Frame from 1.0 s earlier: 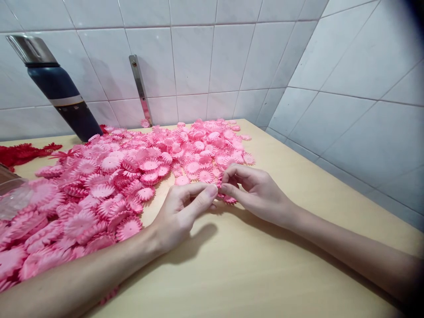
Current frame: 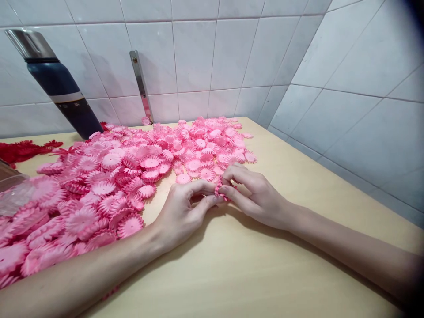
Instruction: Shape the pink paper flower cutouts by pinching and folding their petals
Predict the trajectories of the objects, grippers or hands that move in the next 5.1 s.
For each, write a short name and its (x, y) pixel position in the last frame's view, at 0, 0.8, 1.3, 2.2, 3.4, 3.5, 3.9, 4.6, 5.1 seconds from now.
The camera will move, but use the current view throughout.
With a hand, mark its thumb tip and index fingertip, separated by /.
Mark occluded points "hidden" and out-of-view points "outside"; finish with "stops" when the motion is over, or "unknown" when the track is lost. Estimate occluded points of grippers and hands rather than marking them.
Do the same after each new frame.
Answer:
stack of pink paper flower cutouts: (221, 191) (252, 151) (228, 173) (236, 203) (237, 201) (237, 205) (238, 188) (236, 197) (238, 189)
left hand: (221, 199)/(228, 198) (214, 179)/(206, 187) (220, 189)/(218, 179) (228, 195)/(224, 180) (227, 193)/(223, 178) (226, 192)/(224, 181) (197, 167)/(194, 172) (227, 192)/(223, 181) (194, 166)/(191, 170)
right hand: (222, 187)/(229, 193) (255, 142)/(253, 160) (224, 177)/(228, 172) (221, 183)/(231, 179) (220, 182)/(232, 176) (218, 193)/(233, 184) (221, 185)/(239, 183) (222, 177)/(232, 174) (222, 183)/(235, 177)

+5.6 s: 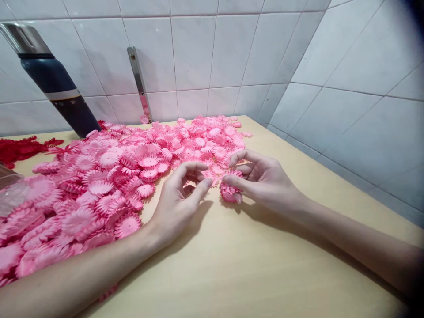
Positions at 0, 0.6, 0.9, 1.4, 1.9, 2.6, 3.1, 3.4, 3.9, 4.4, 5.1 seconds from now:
stack of pink paper flower cutouts: (231, 184) (237, 193) (232, 170) (236, 201) (233, 179) (225, 189) (223, 188) (234, 177) (226, 181) (224, 186) (234, 192)
left hand: (213, 180)/(209, 171) (203, 170)/(198, 177) (202, 172)/(189, 155) (227, 194)/(224, 198) (198, 171)/(187, 163) (220, 184)/(216, 193) (203, 173)/(198, 181) (190, 162)/(186, 165) (224, 186)/(218, 182) (229, 194)/(225, 195) (181, 164)/(179, 168)
right hand: (222, 181)/(230, 169) (218, 186)/(236, 180) (222, 175)/(226, 165) (216, 193)/(233, 186) (222, 186)/(231, 176) (216, 189)/(227, 180) (218, 187)/(222, 174) (224, 178)/(225, 174) (219, 189)/(223, 169) (216, 187)/(226, 179) (226, 179)/(231, 174)

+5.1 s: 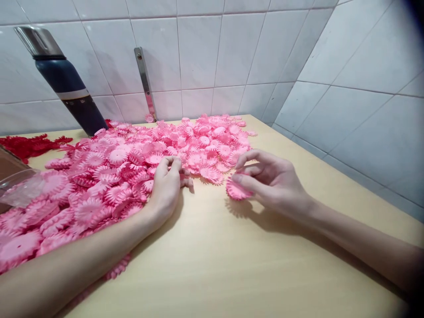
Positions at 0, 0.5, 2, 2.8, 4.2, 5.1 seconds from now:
stack of pink paper flower cutouts: (238, 188) (233, 176) (234, 185) (236, 180) (227, 182) (239, 181)
left hand: (186, 161)/(185, 165) (205, 168)/(191, 167) (205, 168)/(202, 171) (201, 160)/(193, 171) (227, 191)/(223, 189) (189, 159)/(187, 163)
right hand: (231, 176)/(235, 171) (226, 184)/(232, 171) (222, 182)/(228, 172) (230, 177)/(232, 170) (222, 187)/(223, 176) (238, 172)/(246, 172)

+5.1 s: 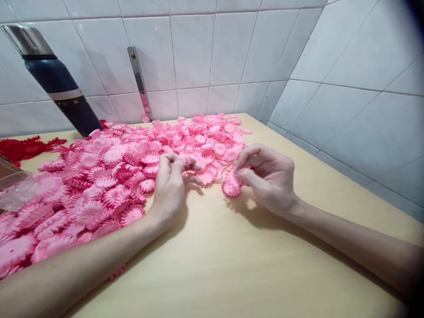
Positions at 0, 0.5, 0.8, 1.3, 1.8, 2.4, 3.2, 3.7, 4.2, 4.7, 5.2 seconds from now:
stack of pink paper flower cutouts: (235, 178) (225, 164) (230, 165) (222, 184) (218, 173) hidden hidden hidden hidden hidden hidden
pink paper flower cutout: (231, 189) (231, 189) (231, 189) (231, 189) (231, 189) (230, 193) hidden hidden hidden (312, 232) (312, 232)
left hand: (185, 158)/(183, 162) (199, 161)/(194, 159) (210, 169)/(209, 164) (229, 190)/(223, 191) (215, 173)/(213, 179) (207, 165)/(203, 171) (223, 176)/(217, 183) (205, 162)/(199, 168) (214, 169)/(206, 173) (224, 185)/(210, 145) (214, 176)/(186, 130)
right hand: (234, 169)/(241, 169) (225, 164)/(229, 160) (223, 165)/(233, 156) (217, 185)/(228, 176) (215, 185)/(223, 165) (226, 186)/(229, 183) (245, 169)/(242, 224) (325, 144)/(320, 139) (326, 127)/(310, 139) (237, 155)/(239, 166) (275, 186)/(285, 190)

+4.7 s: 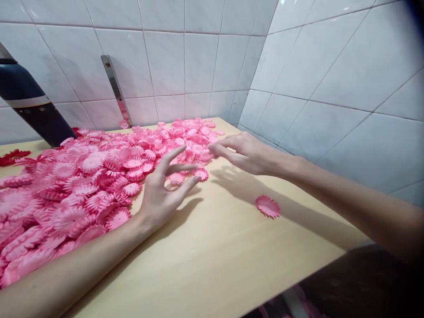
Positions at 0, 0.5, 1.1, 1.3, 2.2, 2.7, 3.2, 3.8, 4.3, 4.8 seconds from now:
small stack of pink paper flower cutouts: (201, 175) (201, 175) (201, 175) (199, 174) (194, 172) (195, 174) (194, 171) (194, 171) (199, 158) (192, 167)
left hand: (200, 179)/(187, 147) (192, 173)/(165, 135) (184, 171)/(171, 141) (184, 172)/(177, 151) (197, 181)/(193, 167) (197, 182)/(195, 170) (199, 181)/(191, 171) (189, 171)/(192, 176) (182, 167)/(184, 173) (191, 171)/(194, 176)
right hand: (210, 154)/(213, 163) (241, 176)/(248, 178) (203, 160)/(208, 150) unknown

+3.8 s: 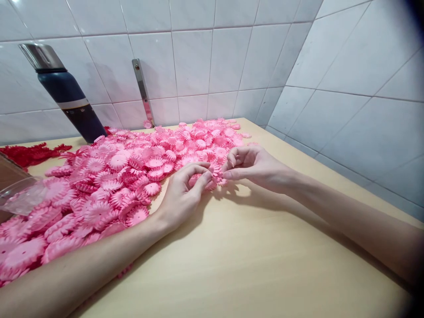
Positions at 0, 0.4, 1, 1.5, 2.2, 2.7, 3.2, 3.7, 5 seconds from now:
small stack of pink paper flower cutouts: (218, 176) (224, 161) (215, 171) (214, 167) (216, 171) (225, 165) (229, 185) (224, 170) (233, 157)
left hand: (213, 175)/(215, 181) (204, 171)/(206, 177) (215, 176)/(218, 182) (213, 177)/(211, 185) (215, 175)/(214, 183) (212, 169)/(209, 172) (218, 177)/(214, 178) (195, 163)/(184, 157) (190, 161)/(183, 158)
right hand: (227, 180)/(234, 170) (228, 169)/(233, 163) (221, 173)/(220, 169) (219, 168)/(222, 159) (214, 178)/(216, 172) (217, 171)/(216, 161) (213, 173)/(216, 166) (219, 171)/(226, 165) (225, 154)/(229, 156)

